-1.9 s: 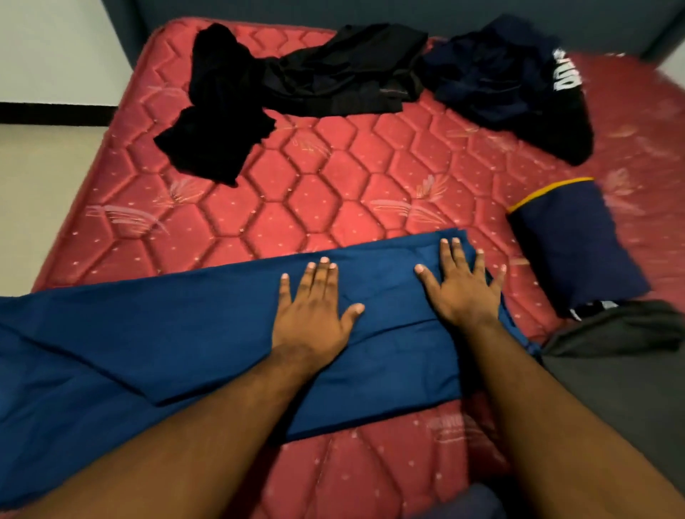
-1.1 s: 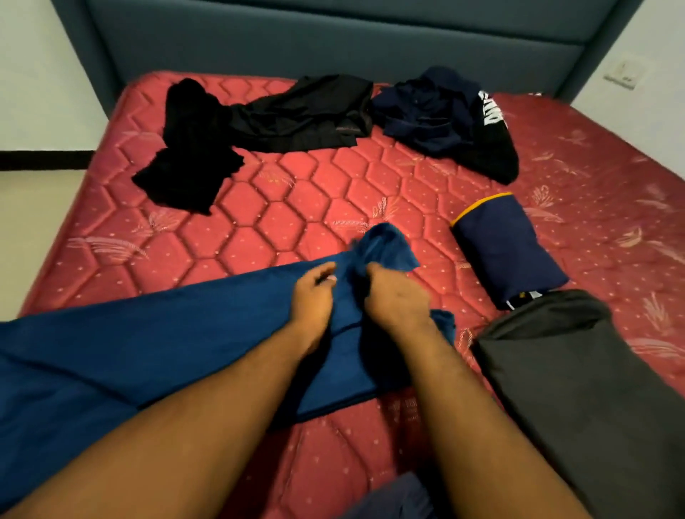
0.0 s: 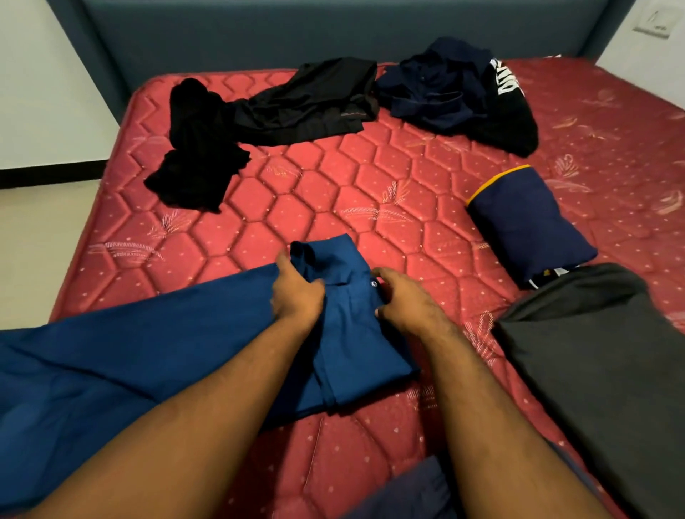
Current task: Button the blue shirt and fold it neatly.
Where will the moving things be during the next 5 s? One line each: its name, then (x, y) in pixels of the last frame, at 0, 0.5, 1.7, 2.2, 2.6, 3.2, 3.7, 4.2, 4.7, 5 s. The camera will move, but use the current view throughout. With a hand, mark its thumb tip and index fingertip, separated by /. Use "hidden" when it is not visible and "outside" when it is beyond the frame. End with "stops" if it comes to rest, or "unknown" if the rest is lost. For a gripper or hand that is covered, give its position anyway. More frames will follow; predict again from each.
blue button-up shirt: (198, 337) (198, 359) (202, 355) (205, 339) (204, 320) (190, 344) (183, 335) (335, 288) (280, 316) (275, 320)
left hand: (323, 278)/(289, 254) (336, 297)/(333, 288) (337, 287)/(331, 263) (355, 272)/(361, 241) (353, 268)/(342, 239) (360, 289)/(363, 293) (339, 287)/(336, 277) (356, 223)/(359, 203) (201, 309)/(197, 291) (206, 325)/(173, 276)
right hand: (381, 311)/(369, 277) (369, 285)/(363, 263) (374, 260)/(380, 240) (360, 283)/(363, 257) (353, 325)/(389, 286) (379, 318)/(384, 307) (378, 298)/(367, 298) (409, 245)/(394, 240) (323, 313)/(321, 295) (300, 329)/(302, 299)

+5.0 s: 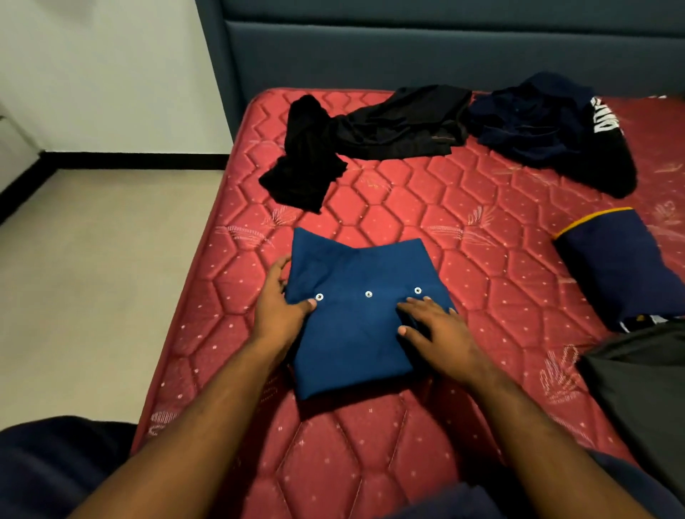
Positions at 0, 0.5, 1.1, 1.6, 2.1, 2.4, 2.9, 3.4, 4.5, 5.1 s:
blue button-up shirt: (364, 316) (360, 325) (361, 321) (366, 326) (366, 265) (364, 247) (369, 315) (346, 301) (316, 309) (311, 298)
left hand: (318, 308)/(297, 262) (349, 304)/(329, 279) (336, 301)/(314, 267) (298, 298)/(279, 285) (312, 248)/(313, 237) (290, 261)/(297, 247) (351, 312)/(350, 282) (347, 323)/(346, 300) (294, 316)/(273, 291) (275, 297)/(274, 287)
right hand: (397, 326)/(396, 301) (358, 298)/(365, 268) (385, 288)/(401, 256) (436, 289)/(447, 280) (424, 247)/(419, 226) (442, 260)/(449, 265) (431, 297)/(435, 311) (365, 262)/(372, 242) (293, 257)/(304, 238) (305, 285)/(316, 264)

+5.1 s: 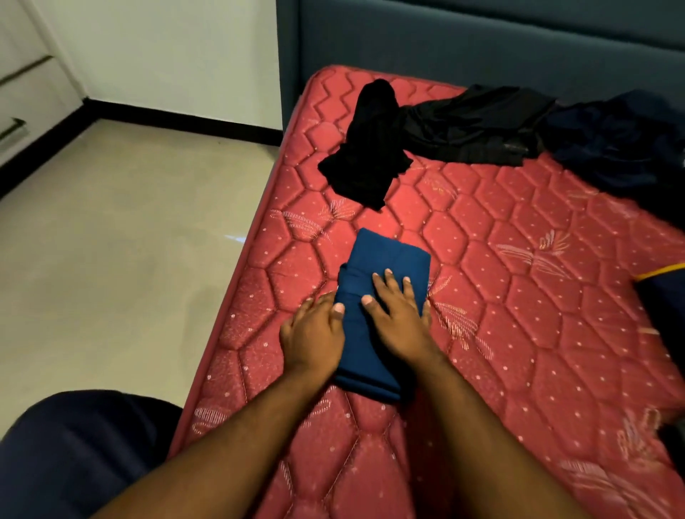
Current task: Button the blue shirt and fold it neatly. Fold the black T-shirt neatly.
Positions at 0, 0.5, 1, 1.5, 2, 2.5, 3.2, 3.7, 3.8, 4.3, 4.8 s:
blue button-up shirt: (377, 310) (336, 246) (307, 186) (310, 188) (302, 189) stops
black KodNest T-shirt: (367, 147) (367, 147) (367, 147) (387, 166) (403, 332) (404, 382) (422, 360) (484, 206) (478, 205) (594, 33) outside
left hand: (336, 302)/(332, 289) (332, 199)/(322, 208) (338, 173)/(330, 149) (342, 186)/(331, 165) (382, 346)/(375, 335) (303, 385)/(314, 361) (419, 276)/(411, 285) outside outside outside outside
right hand: (369, 293)/(380, 271) (348, 219)/(354, 207) (346, 182)/(358, 160) (403, 206)/(392, 190) (402, 397)/(403, 372) (517, 398)/(522, 385) (511, 377)/(503, 351) outside outside unknown

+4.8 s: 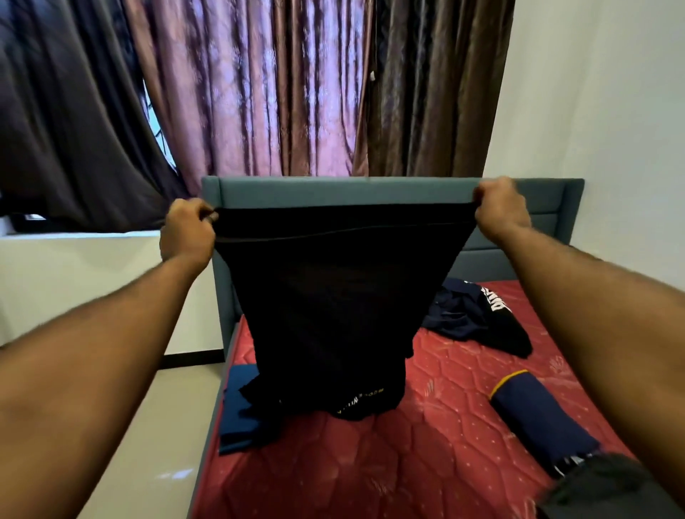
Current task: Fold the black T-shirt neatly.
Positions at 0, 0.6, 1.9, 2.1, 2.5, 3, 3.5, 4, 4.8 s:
black KodNest T-shirt: (337, 305) (353, 378) (349, 354) (341, 432) (335, 446) (333, 446) (331, 446) (325, 441) (326, 438)
left hand: (211, 216)/(212, 215) (196, 354)/(252, 346) (314, 297)/(303, 265) (317, 417)/(308, 383) outside outside/(210, 513) outside (310, 510)/(299, 489) (312, 501)/(295, 460)
right hand: (487, 209)/(474, 205) (501, 272)/(488, 263) (370, 298)/(380, 271) (384, 423)/(401, 418) (451, 514)/(455, 508) (501, 489)/(512, 483) (478, 443)/(495, 438) (330, 504)/(334, 488) (332, 491)/(322, 476)

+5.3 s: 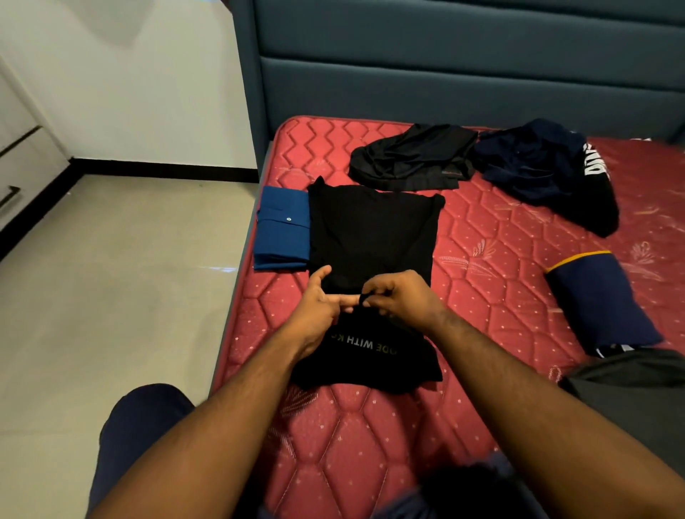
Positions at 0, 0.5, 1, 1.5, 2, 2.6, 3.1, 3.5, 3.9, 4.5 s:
black KodNest T-shirt: (369, 284) (356, 273) (356, 191) (373, 147) (386, 78) (464, 49) (388, 61) (360, 112) (357, 108) (434, 46)
left hand: (334, 316)/(329, 268) (374, 281)/(332, 266) (313, 229)/(309, 208) (259, 89)/(267, 75) outside unknown
right hand: (366, 303)/(360, 295) (337, 182)/(345, 174) (389, 62)/(377, 55) (511, 44)/(487, 33) outside outside outside outside (583, 16)/outside (623, 64)/(616, 45)

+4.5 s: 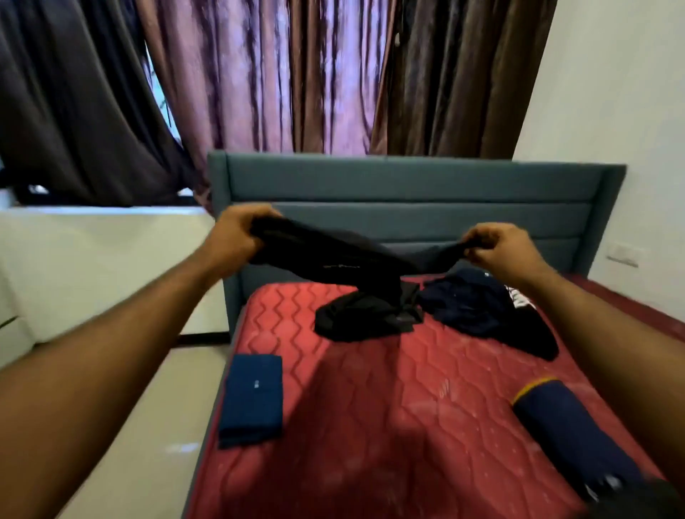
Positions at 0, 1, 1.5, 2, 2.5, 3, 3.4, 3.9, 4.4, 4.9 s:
black KodNest T-shirt: (348, 260) (342, 457) (344, 449) (346, 446) (347, 441) (348, 445) outside (354, 451) (353, 447) (348, 503)
left hand: (275, 246)/(295, 222) (275, 518)/(263, 496) (283, 513)/outside outside outside outside outside (335, 380)/(331, 355) (301, 492)/(294, 500) outside
right hand: (471, 256)/(461, 248) (339, 417)/(322, 405) (371, 517)/(343, 466) outside/(347, 476) (369, 518)/(344, 452) outside outside (384, 405)/(383, 400) (392, 518)/(399, 506) outside

